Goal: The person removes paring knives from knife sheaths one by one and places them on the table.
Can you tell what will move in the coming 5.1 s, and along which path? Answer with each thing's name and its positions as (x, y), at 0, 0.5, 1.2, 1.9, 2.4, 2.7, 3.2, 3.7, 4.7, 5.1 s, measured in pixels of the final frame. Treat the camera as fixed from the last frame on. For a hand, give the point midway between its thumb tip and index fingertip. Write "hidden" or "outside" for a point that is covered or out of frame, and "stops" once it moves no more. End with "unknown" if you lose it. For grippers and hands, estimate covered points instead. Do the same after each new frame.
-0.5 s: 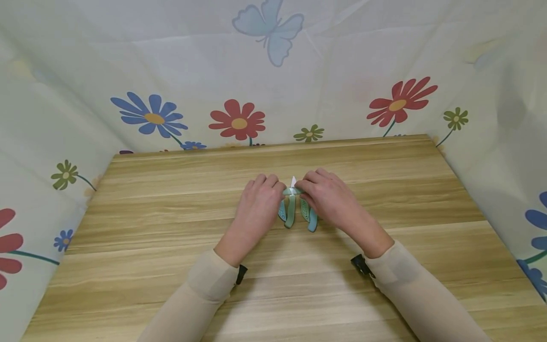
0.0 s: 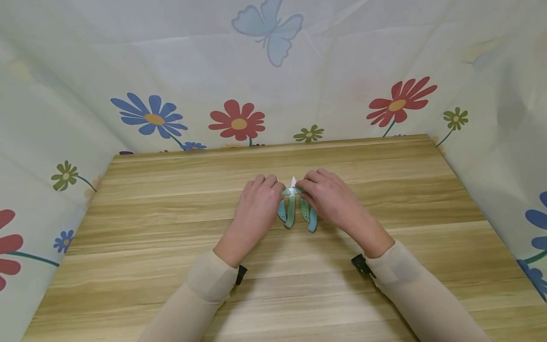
green-handled paring knife with white blade: (286, 192) (286, 191) (286, 192) (285, 191) (283, 190) (282, 189) (281, 189) (280, 189) (277, 186) (273, 184)
green knife sheath: (299, 191) (300, 190) (301, 191) (302, 190) (304, 189) (305, 189) (307, 188) stops
left hand: (276, 194) (275, 193) (273, 193) (273, 192) (271, 190) (270, 190) (268, 189) (266, 189) (264, 187) (261, 187)
right hand: (293, 192) (293, 191) (294, 191) (295, 190) (297, 190) (298, 189) (299, 188) (300, 188) stops

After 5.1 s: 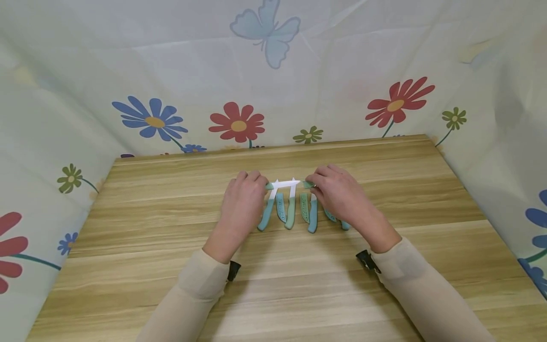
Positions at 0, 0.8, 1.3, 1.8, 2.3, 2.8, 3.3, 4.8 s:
green-handled paring knife with white blade: (273, 185) (264, 183) (253, 183) (243, 184) (236, 185) (237, 187) (238, 190) (245, 194)
green knife sheath: (309, 185) (308, 187) (296, 186) (280, 187) (268, 186) (259, 189) (255, 207) (256, 209)
left hand: (260, 188) (252, 187) (240, 188) (233, 191) (226, 192) (228, 194) (229, 197) (235, 202)
right hand: (303, 186) (302, 186) (289, 188) (272, 187) (260, 187) (251, 189) (249, 194) (251, 196)

